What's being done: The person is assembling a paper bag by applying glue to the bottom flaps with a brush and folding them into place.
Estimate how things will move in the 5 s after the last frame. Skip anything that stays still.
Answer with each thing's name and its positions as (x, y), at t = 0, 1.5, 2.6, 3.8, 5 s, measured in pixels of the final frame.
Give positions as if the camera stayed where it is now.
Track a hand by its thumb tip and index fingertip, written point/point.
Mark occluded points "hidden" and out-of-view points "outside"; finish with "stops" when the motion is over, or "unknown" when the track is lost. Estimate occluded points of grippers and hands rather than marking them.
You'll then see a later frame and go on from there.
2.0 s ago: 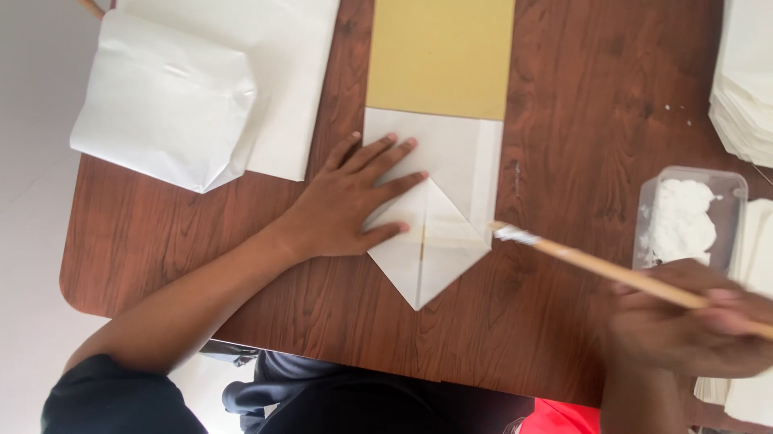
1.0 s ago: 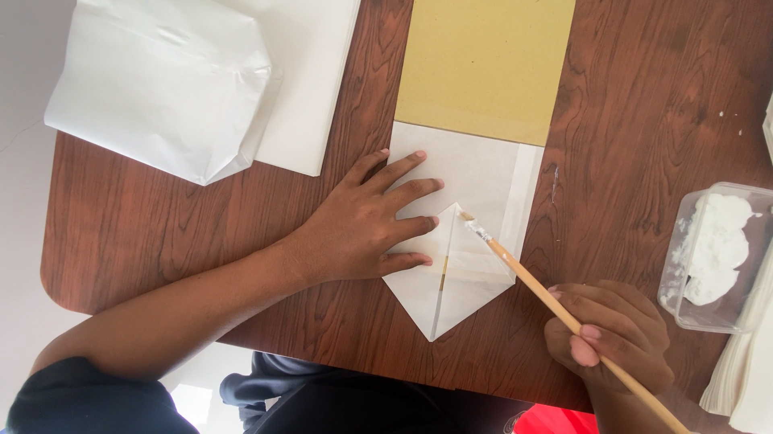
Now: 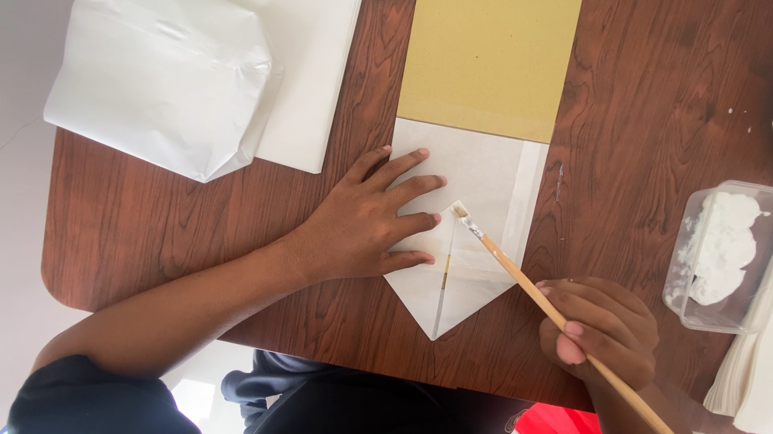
wooden-handled glue brush: (556, 316) outside (710, 299) (574, 316) (562, 331)
left hand: (435, 257)/(427, 226) (448, 261)/(439, 224) (425, 246)/(417, 225) (419, 271)/(409, 236) (420, 271)/(407, 235)
right hand: (568, 355)/(575, 326) outside outside/(768, 315) (591, 348)/(601, 324) (582, 363)/(588, 337)

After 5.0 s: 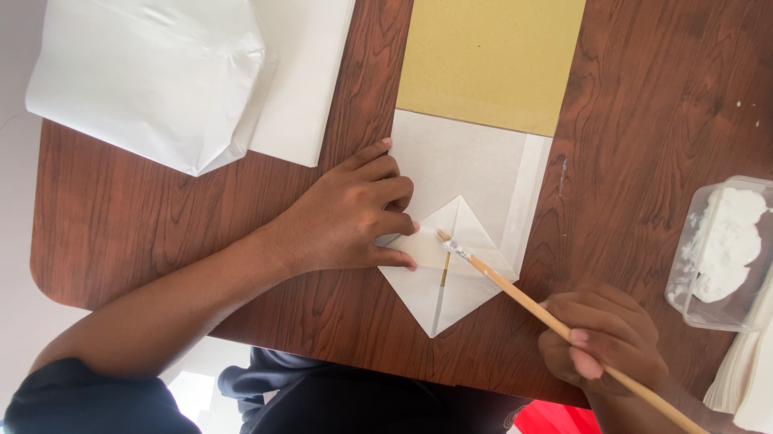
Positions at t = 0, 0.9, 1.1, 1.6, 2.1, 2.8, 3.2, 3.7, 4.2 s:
wooden-handled glue brush: (562, 329) (565, 318) (594, 326) (603, 317) (620, 292) (627, 306) (606, 309) (625, 311) (618, 307)
right hand: (581, 363)/(588, 335) (584, 348)/(588, 323) (623, 357)/(626, 340) (627, 346)/(638, 323) (648, 302)/(657, 292) (667, 292)/(679, 307) (645, 283)/(579, 308) (672, 290)/(592, 308) (661, 293)/(617, 305)

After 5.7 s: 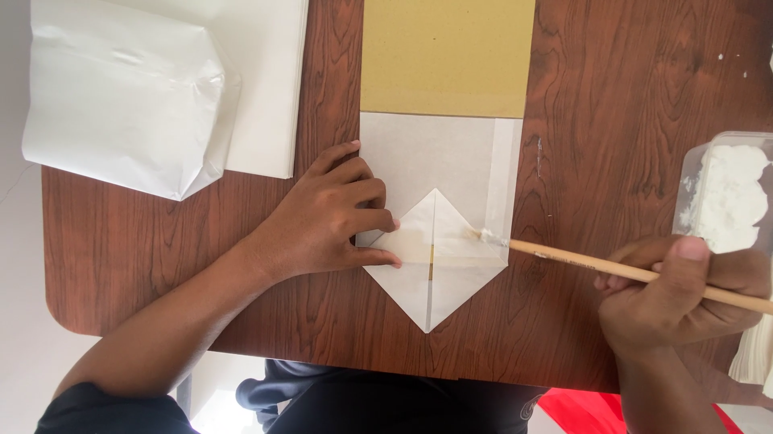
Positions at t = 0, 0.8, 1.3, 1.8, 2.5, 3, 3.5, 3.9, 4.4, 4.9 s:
wooden-handled glue brush: (640, 275) outside outside (672, 246) (590, 227) (559, 256) (585, 281) (592, 268) (591, 251) outside
left hand: (402, 260)/(386, 230) (398, 259)/(392, 233) (398, 258)/(389, 231) (392, 253)/(378, 233) (392, 252)/(374, 230) (393, 252)/(363, 227) stops
right hand: (697, 237)/(673, 276) outside outside (755, 238)/(730, 260) (614, 209)/(594, 224) (573, 239)/(566, 257) (603, 293)/(596, 284) (621, 252)/(593, 267) (626, 232)/(592, 246) outside

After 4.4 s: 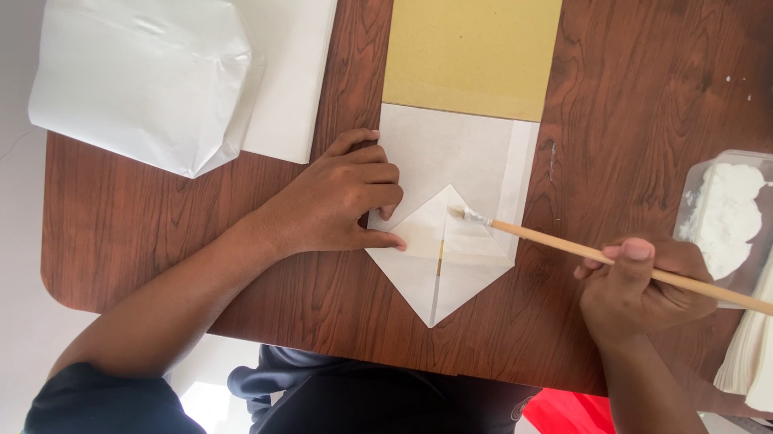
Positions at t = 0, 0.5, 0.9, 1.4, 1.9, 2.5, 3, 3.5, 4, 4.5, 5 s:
wooden-handled glue brush: (604, 257) outside outside outside (728, 320) (555, 395) (526, 394) (522, 394) (520, 395) (535, 399) (539, 409)
left hand: (409, 243)/(376, 219) (412, 247)/(381, 218) (406, 243)/(379, 219) (410, 250)/(386, 224) (413, 252)/(385, 214) (408, 245)/(442, 254) (420, 313)/(440, 254) (425, 333)/(439, 258) (414, 266)/(440, 260) (425, 269)/(442, 258) (425, 269)/(442, 259)
right hand: (642, 239)/(603, 253) outside outside outside unknown

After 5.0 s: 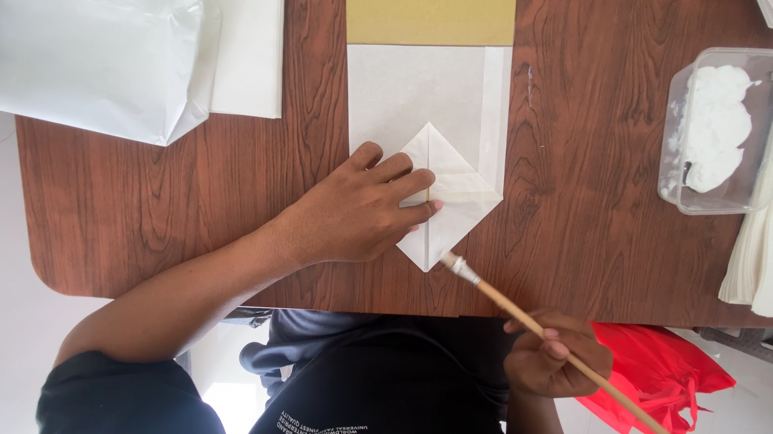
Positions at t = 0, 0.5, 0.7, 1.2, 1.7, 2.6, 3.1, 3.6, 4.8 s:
wooden-handled glue brush: (546, 340) (544, 339) (544, 328) (552, 337) (704, 327) outside (497, 325) (505, 334) (506, 338)
left hand: (416, 218)/(432, 206) (414, 214)/(431, 205) (413, 214)/(432, 204) (417, 219)/(433, 204) (413, 216)/(433, 205) (397, 204)/(429, 204) (408, 213)/(420, 206) stops
right hand: (558, 343)/(549, 332) (562, 338)/(546, 333) (557, 334)/(546, 326) (564, 327)/(546, 329) (743, 340)/(712, 337) outside (500, 333)/(502, 326) (512, 334)/(507, 332) (508, 342)/(505, 333)

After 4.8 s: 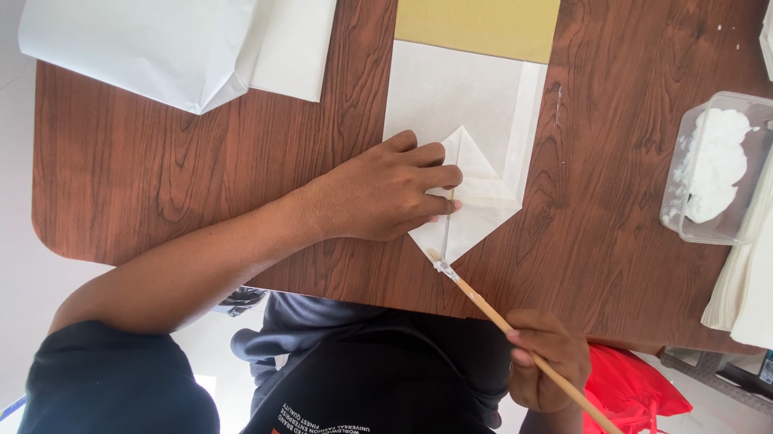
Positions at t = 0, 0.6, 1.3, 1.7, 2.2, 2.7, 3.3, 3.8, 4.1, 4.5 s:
wooden-handled glue brush: (519, 340) (475, 352) (489, 341) (491, 339) (496, 333) (524, 340) (522, 338) (535, 350) stops
left hand: (437, 215)/(449, 205) (436, 215)/(448, 206) (442, 205)/(445, 208) (434, 197)/(452, 206) (440, 198)/(450, 207) (426, 197)/(460, 209) (427, 202)/(460, 207) (426, 208)/(460, 208) (429, 208)/(461, 209) (425, 202)/(460, 208)
right hand: (522, 343)/(518, 336) (483, 375)/(481, 366) (496, 361)/(496, 348) (500, 359)/(492, 343) (499, 343)/(494, 330) (533, 349)/(526, 339) (528, 346)/(520, 335) (541, 356)/(532, 347) (537, 351)/(528, 344) (534, 353)/(520, 345)

